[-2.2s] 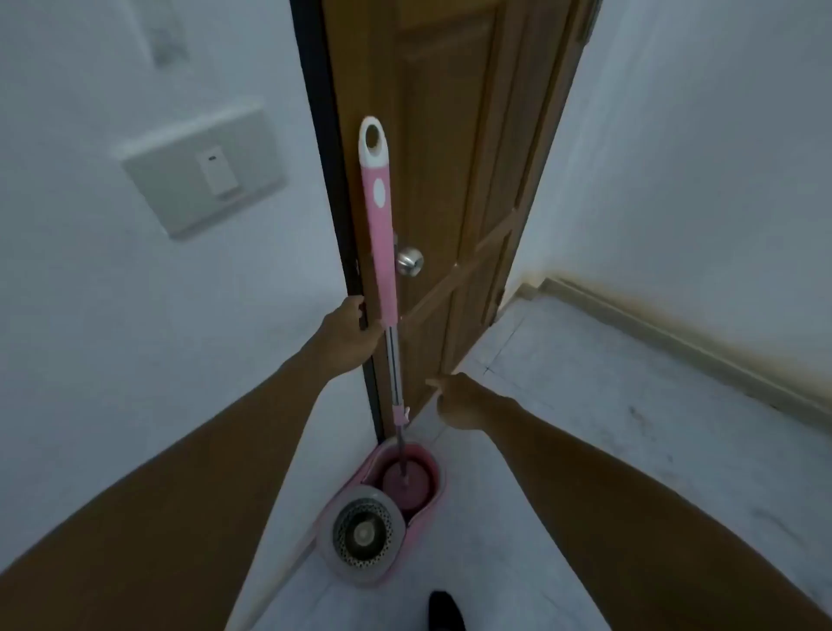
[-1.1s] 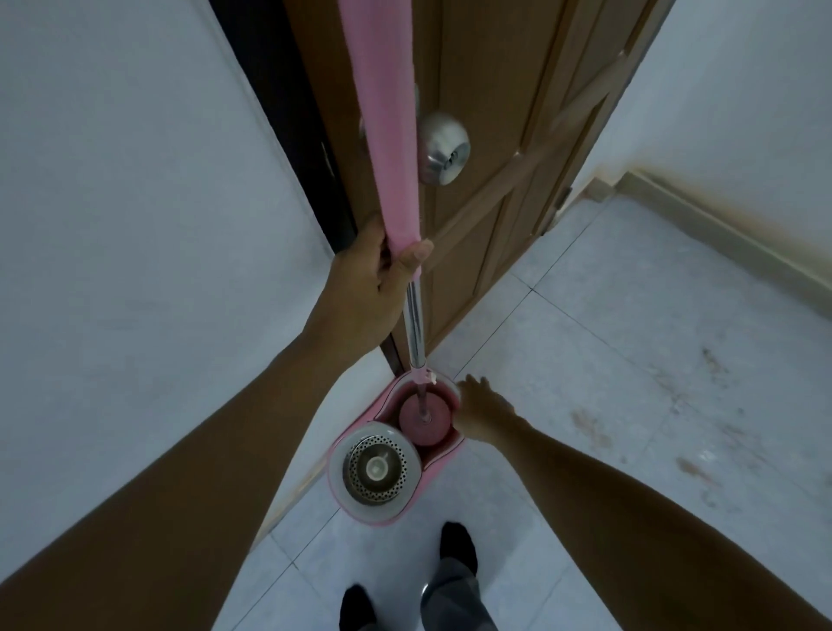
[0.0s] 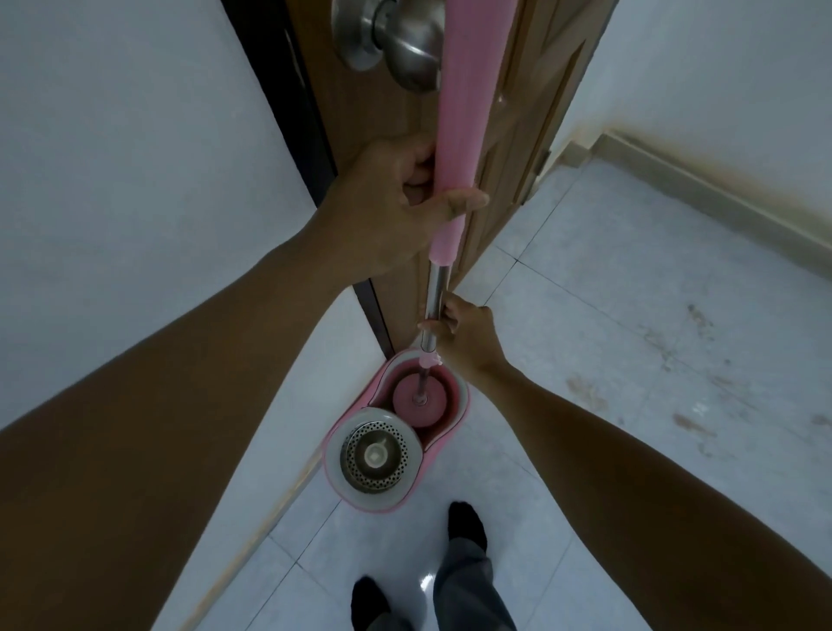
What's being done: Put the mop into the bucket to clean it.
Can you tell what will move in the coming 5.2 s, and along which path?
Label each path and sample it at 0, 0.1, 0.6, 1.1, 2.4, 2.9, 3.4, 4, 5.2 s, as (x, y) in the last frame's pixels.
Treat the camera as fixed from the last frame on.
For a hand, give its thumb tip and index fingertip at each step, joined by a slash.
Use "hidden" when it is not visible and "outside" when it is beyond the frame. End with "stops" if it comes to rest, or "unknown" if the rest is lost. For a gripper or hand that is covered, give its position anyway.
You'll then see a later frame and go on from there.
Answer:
pink spin mop: (438, 284) (433, 287) (431, 310) (430, 320) (408, 299) (423, 322) (412, 313) (394, 277) (423, 265)
left hand: (484, 198)/(464, 163) (473, 207)/(453, 173) (461, 251)/(444, 223) (462, 271)/(448, 244) (426, 237)/(412, 204) (447, 276)/(434, 249) (420, 256)/(414, 221) (398, 178)/(402, 158) (447, 119)/(425, 71)
right hand: (423, 320)/(426, 310) (419, 323)/(423, 314) (420, 338)/(423, 336) (420, 337)/(420, 332) (405, 322)/(407, 306) (414, 339)/(417, 331) (410, 326)/(411, 331) (432, 388)/(419, 350) (417, 361)/(420, 336)

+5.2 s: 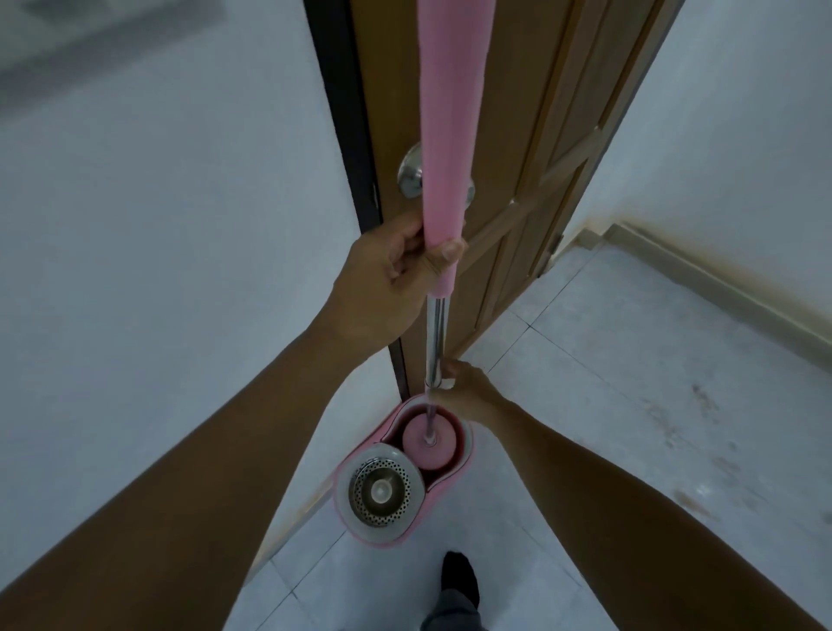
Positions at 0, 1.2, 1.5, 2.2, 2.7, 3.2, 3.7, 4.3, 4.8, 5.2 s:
pink spin mop: (438, 319) (229, 423) (255, 430) (279, 409) (297, 431) (373, 358) (382, 379) (379, 392) (375, 356) (374, 365)
left hand: (451, 249)/(445, 222) outside (81, 406)/(119, 304) (160, 370)/(184, 295) (274, 389)/(281, 345) (381, 306)/(387, 287) (394, 338)/(395, 315) (394, 353)/(392, 341) (389, 283)/(404, 245) (395, 304)/(395, 278)
right hand: (427, 391)/(432, 373) (286, 468)/(304, 482) (292, 473)/(313, 475) (305, 463)/(326, 457) (309, 462)/(324, 458) (364, 405)/(376, 404) (372, 417)/(380, 418) (371, 422)/(372, 429) (369, 363)/(374, 351) (371, 381)/(376, 371)

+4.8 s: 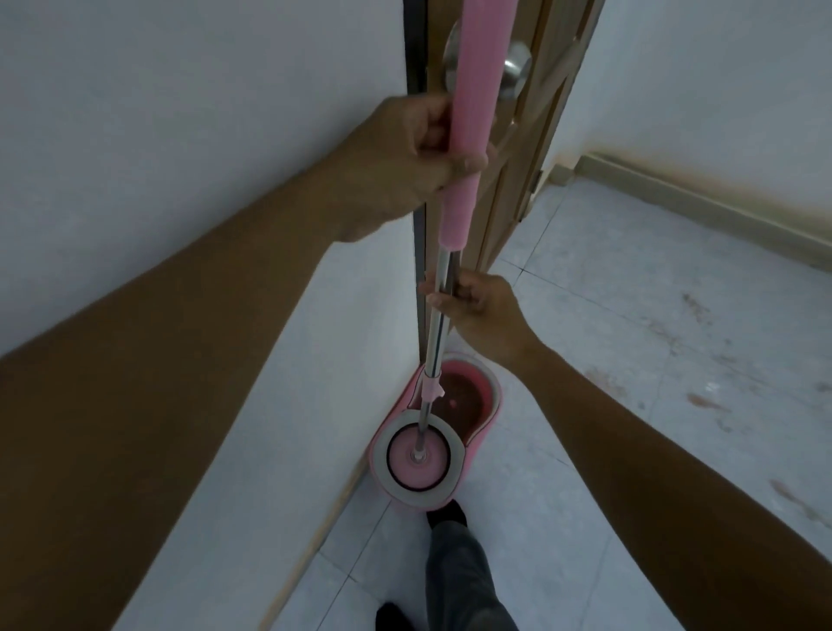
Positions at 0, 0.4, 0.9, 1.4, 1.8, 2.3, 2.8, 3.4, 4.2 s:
pink spin mop: (446, 276) (431, 298) (419, 361) (456, 264) (449, 285) (422, 360) (434, 306) (441, 283) (428, 323)
left hand: (477, 165)/(478, 124) (462, 210)/(449, 186) (438, 309)/(428, 290) (506, 130)/(486, 103) (493, 184)/(475, 162) (443, 301)/(432, 288) (468, 205)/(451, 187) (477, 184)/(460, 168) (443, 252)/(437, 239)
right hand: (428, 295)/(428, 283) (422, 322)/(423, 312) (413, 380)/(413, 372) (441, 306)/(439, 292) (437, 324)/(439, 318) (417, 384)/(416, 380) (417, 350)/(422, 335) (430, 330)/(429, 324) (415, 361)/(421, 359)

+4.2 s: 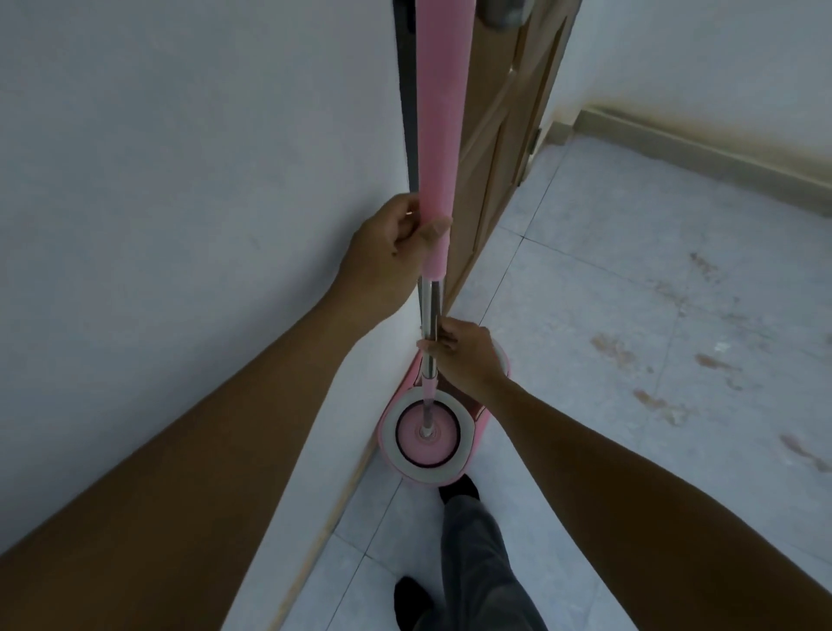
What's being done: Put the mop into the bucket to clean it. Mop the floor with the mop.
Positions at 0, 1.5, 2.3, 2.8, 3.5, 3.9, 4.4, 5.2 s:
pink spin mop: (432, 301) (416, 246) (813, 543) outside outside outside outside outside
left hand: (446, 219)/(437, 206) (423, 138)/(435, 157) unknown
right hand: (420, 342)/(426, 339) (420, 369)/(426, 368) (593, 488)/(649, 502) outside outside outside outside outside

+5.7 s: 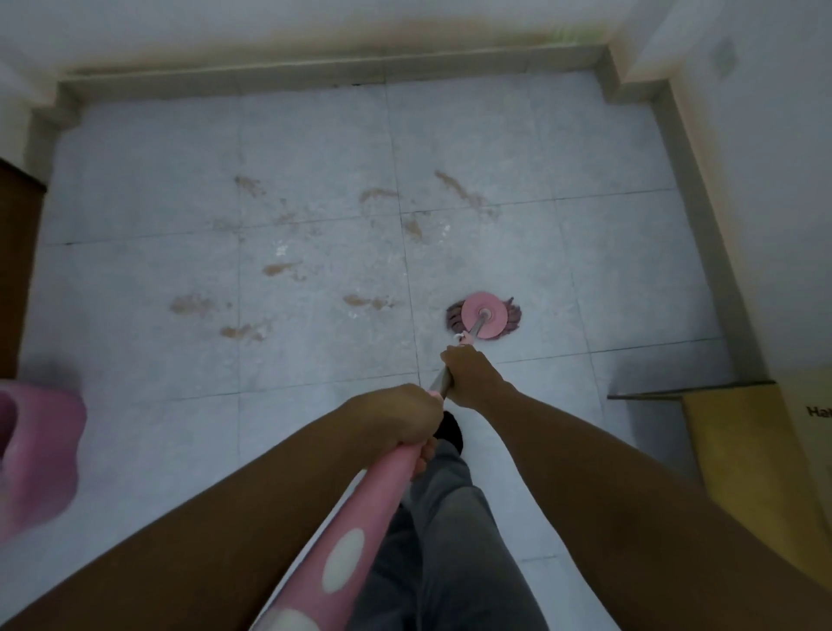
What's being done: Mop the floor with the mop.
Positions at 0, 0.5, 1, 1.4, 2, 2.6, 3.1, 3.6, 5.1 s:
pink spin mop: (442, 383) (462, 311) (492, 189) (465, 216) (387, 315) (451, 189) (414, 182) (316, 304) (254, 274)
left hand: (442, 392)/(434, 434) (469, 312)/(464, 339) (500, 181)/(495, 198) (470, 208)/(469, 228) (384, 322)/(382, 350) (451, 177)/(451, 195) (417, 174)/(420, 192) (299, 304)/(290, 331) (219, 274)/(209, 299)
right hand: (450, 376)/(449, 372) (473, 305)/(468, 294) (500, 197)/(498, 191) (472, 223)/(469, 213) (389, 313)/(392, 303) (457, 196)/(455, 181) (419, 188)/(416, 176) (338, 307)/(338, 300) (292, 281)/(288, 276)

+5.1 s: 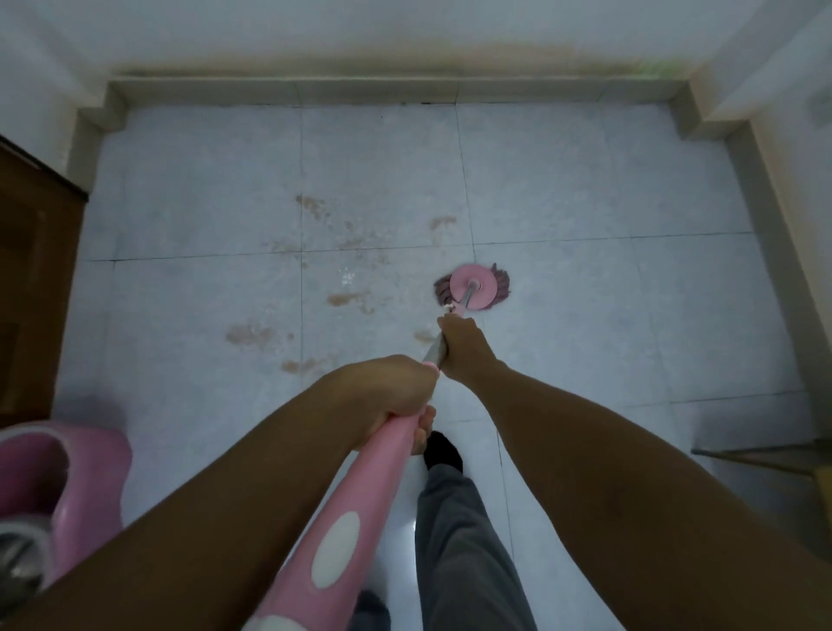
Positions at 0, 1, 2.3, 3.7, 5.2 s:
pink spin mop: (435, 353) (383, 392) (252, 467) (268, 275) (224, 300)
left hand: (444, 373)/(437, 406) (374, 417)/(369, 431) (194, 551)/(199, 551) (229, 299)/(233, 291) (161, 340)/(175, 326)
right hand: (444, 348)/(441, 342) (407, 368)/(404, 353) (292, 436)/(290, 424) (299, 268)/(296, 255) (271, 293)/(267, 288)

